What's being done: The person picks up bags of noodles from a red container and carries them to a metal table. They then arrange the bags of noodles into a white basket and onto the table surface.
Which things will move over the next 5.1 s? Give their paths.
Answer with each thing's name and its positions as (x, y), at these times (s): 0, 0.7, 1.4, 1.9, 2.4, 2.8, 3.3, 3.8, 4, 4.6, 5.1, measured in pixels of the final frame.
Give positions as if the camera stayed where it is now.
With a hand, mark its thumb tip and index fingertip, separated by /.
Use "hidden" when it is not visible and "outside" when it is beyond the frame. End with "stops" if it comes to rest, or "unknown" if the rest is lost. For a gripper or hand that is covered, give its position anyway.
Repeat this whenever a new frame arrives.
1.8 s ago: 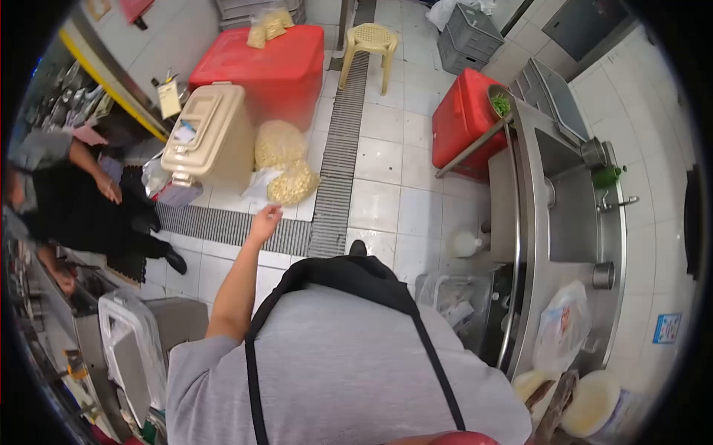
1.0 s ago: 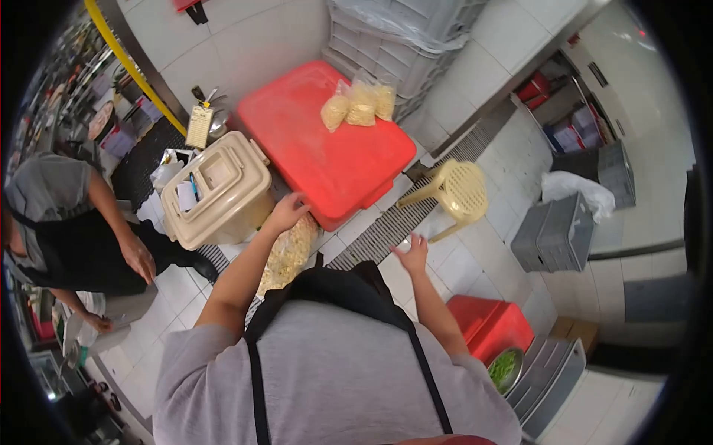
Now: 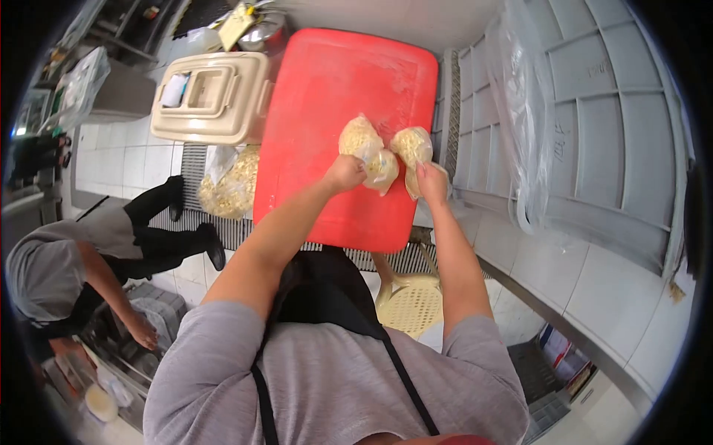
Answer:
pair of clear noodle bags: (368, 152) (205, 271) (144, 276) (91, 260) (62, 238) (44, 208) (38, 190) (36, 135) (36, 122) hidden hidden
pair of clear noodle bags: (418, 158) (271, 220) (226, 202) (145, 168) (65, 171) (46, 161) (25, 151) hidden hidden hidden hidden
left hand: (361, 174)/(358, 174) (181, 298)/(183, 301) (117, 294)/(121, 295) (70, 273)/(70, 274) (46, 247)/(45, 250) (31, 217)/(30, 219) (26, 190)/(26, 193) unknown
right hand: (416, 164)/(420, 169) (243, 228)/(257, 228) (182, 207)/(194, 204) (117, 177)/(125, 174) (47, 172)/(52, 171) (31, 159)/(32, 161) unknown

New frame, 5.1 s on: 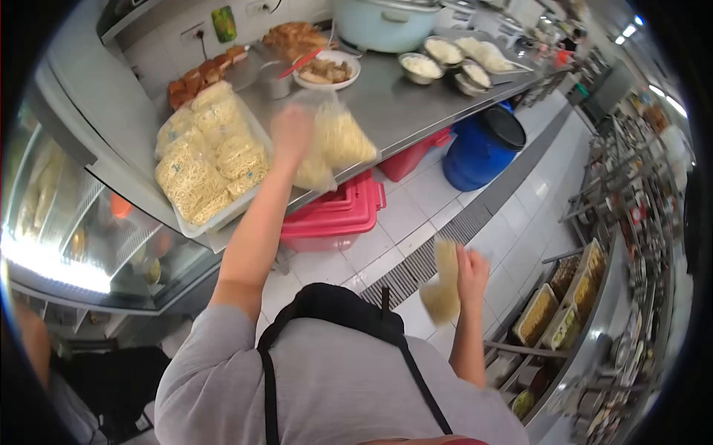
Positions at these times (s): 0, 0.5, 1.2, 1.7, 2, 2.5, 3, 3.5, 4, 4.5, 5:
pair of clear noodle bags: (332, 145) (308, 117) (306, 98) (314, 98) stops
pair of clear noodle bags: (442, 286) (373, 103) (362, 84) stops
noodle bag with blue print: hidden hidden hidden (203, 166) (192, 186) (192, 184) (205, 179) (234, 159) (263, 108) (233, 156) (238, 167)
left hand: (310, 113)/(303, 123) (313, 88)/(305, 93) (331, 69)/(326, 70) (191, 161)/(174, 162) (191, 190)/(166, 193) (192, 194)/(168, 190) (204, 195)/(185, 188) (231, 176)/(213, 174) (202, 167)/(191, 153) (220, 155)/(214, 149) (214, 172)/(217, 181)
right hand: (461, 245)/(464, 264) (373, 73)/(387, 79) (363, 64)/(371, 59) (284, 99)/(282, 90) (241, 152)/(236, 154) (298, 143)/(298, 139) (279, 122)/(280, 121) (291, 125)/(286, 107) (269, 112)/(269, 93) (238, 152)/(229, 136) (257, 158)/(252, 158)

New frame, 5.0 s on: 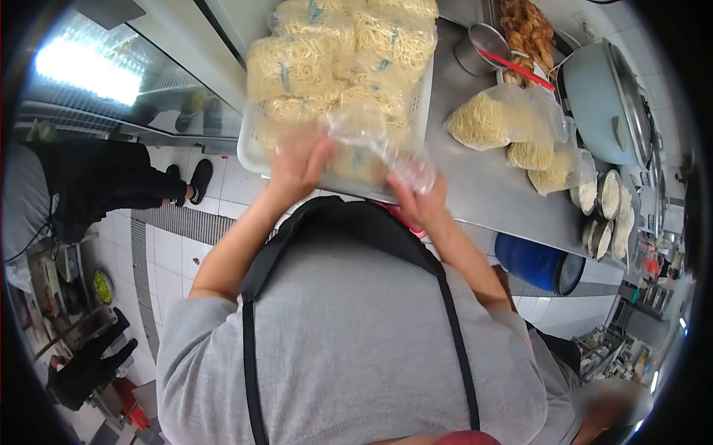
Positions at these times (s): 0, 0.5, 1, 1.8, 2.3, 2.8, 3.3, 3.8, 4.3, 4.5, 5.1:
noodle bag with blue print: (362, 150) (353, 147) (355, 143) (282, 131) (297, 154) (284, 152) stops
noodle bag with blue print: (291, 68) (291, 68) (291, 68) (291, 68) (291, 68) (303, 97) (347, 107) (348, 110) (356, 103) (360, 106) (353, 107)
left hand: (328, 134)/(323, 142) (331, 123)/(321, 143) (358, 165)/(353, 107) (264, 155)/(270, 104) (303, 139)/(290, 132) (289, 97)/(257, 64) (316, 68)/(329, 57) (315, 63)/(333, 58) (327, 37)/(341, 32) (351, 68)/(360, 65) (344, 50)/(336, 76)
right hand: (394, 166)/(388, 161) (357, 181)/(365, 143) (355, 175)/(354, 119) (303, 155)/(299, 107) (310, 122)/(304, 76) (327, 124)/(323, 98) (396, 107)/(398, 83) (381, 103)/(383, 79) (406, 72)/(402, 93) (400, 88)/(399, 82) (421, 98)/(435, 80)

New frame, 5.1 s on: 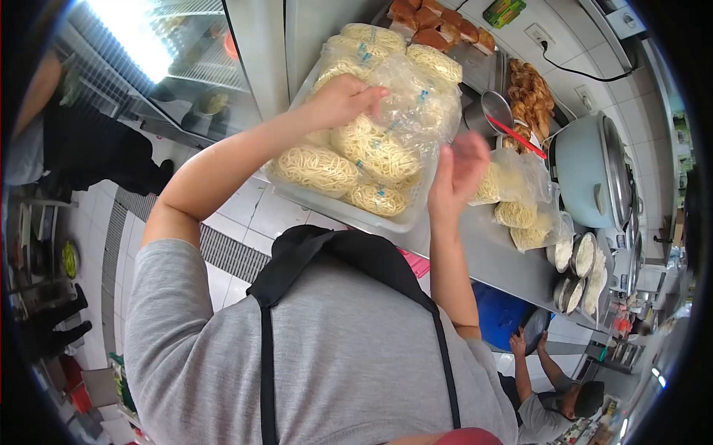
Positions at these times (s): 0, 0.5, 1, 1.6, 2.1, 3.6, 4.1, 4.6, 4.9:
noodle bag with blue print: (377, 147) (363, 148) (453, 96) (331, 117) (339, 123) (336, 135) stops
noodle bag with blue print: (343, 73) (343, 73) (343, 73) (343, 73) (348, 75) (351, 97) (347, 91) stops
noodle bag with blue print: (427, 102) (427, 102) (427, 102) (427, 102) (427, 102) (402, 106) (462, 131) (431, 176) (407, 209)
left hand: (387, 95)/(371, 115) (363, 114)/(350, 110) (321, 194)/(329, 157) (337, 156)/(328, 114) (357, 136)/(336, 109) (362, 84)/(349, 64) (425, 157)/(413, 92) (458, 114)/(455, 115) (410, 162)/(406, 149)
right hand: (444, 150)/(457, 137) (366, 179)/(378, 135) (473, 117)/(436, 90) (341, 130)/(342, 99) (354, 81)/(359, 57) (407, 128)/(423, 95) (479, 134)/(469, 108) (432, 185)/(440, 149) (420, 224)/(411, 213)

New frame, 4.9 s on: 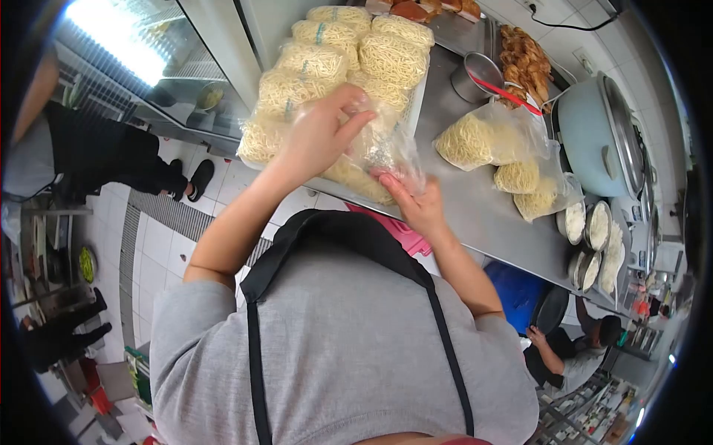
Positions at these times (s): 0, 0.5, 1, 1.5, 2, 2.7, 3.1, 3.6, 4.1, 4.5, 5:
noodle bag with blue print: (311, 61) (311, 61) (311, 61) (311, 61) (310, 68) (302, 74) (306, 69) stops
noodle bag with blue print: (368, 161) (376, 170) (389, 120) (397, 93) (437, 49) (311, 41) (321, 47) (318, 43) stops
noodle bag with blue print: (392, 58) (392, 58) (392, 58) (392, 58) (392, 58) (392, 58) (386, 53) (406, 59) (359, 155) (367, 159) (367, 167)
noodle bag with blue print: (402, 31) (402, 31) (402, 31) (402, 31) (402, 31) (402, 31) (402, 31) (402, 31) (402, 31) (393, 38) (380, 112)
left hand: (363, 112)/(358, 102) (358, 185)/(377, 140) (374, 137)/(365, 96) (328, 32)/(327, 23) (329, 87)/(318, 63) (310, 43)/(311, 35) (320, 49)/(321, 35) (339, 84)/(349, 54) (343, 157)/(370, 113) (329, 166)/(349, 133) (336, 166)/(354, 135)
right hand: (386, 178)/(376, 168) (425, 138)/(438, 119) (400, 127)/(412, 101) (403, 100)/(418, 81) (455, 60)/(462, 53) (318, 41)/(311, 41) (380, 48)/(391, 29) (406, 67)/(422, 45) (365, 169)/(368, 128) (395, 50)/(409, 21) (394, 112)/(383, 95)

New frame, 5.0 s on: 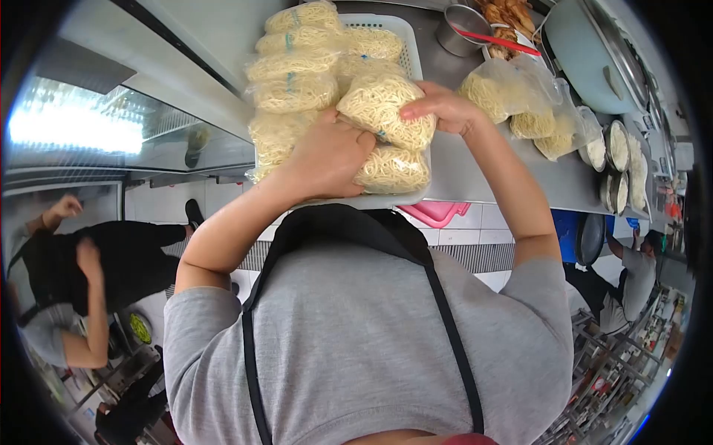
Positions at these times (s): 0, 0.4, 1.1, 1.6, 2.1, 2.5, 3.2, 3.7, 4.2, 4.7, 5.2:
noodle bag with blue print: (387, 109) (383, 109) (389, 131) stops
noodle bag with blue print: (302, 18) (302, 18) (302, 18) (294, 17) (297, 12) (368, 81) (383, 85) (389, 92) (393, 88) (401, 88) (512, 167)
left hand: (362, 180)/(370, 143) (358, 184)/(365, 144) (372, 182)/(386, 102) (371, 179)/(381, 97) (321, 34)/(295, 27) (321, 29)/(292, 27) (386, 132)/(373, 74) (368, 99)/(375, 39) (368, 204)/(364, 173) (388, 191)/(402, 169) (387, 183)/(400, 162)
right hand: (404, 109)/(383, 88) (401, 131)/(388, 89) (396, 62)/(384, 44) (304, 32)/(313, 13) (309, 26)/(317, 5) (391, 99)/(380, 58) (385, 103)/(391, 69) (459, 114)/(461, 99) (406, 111)/(399, 59) (405, 114)/(406, 65) (515, 159)/(520, 140)

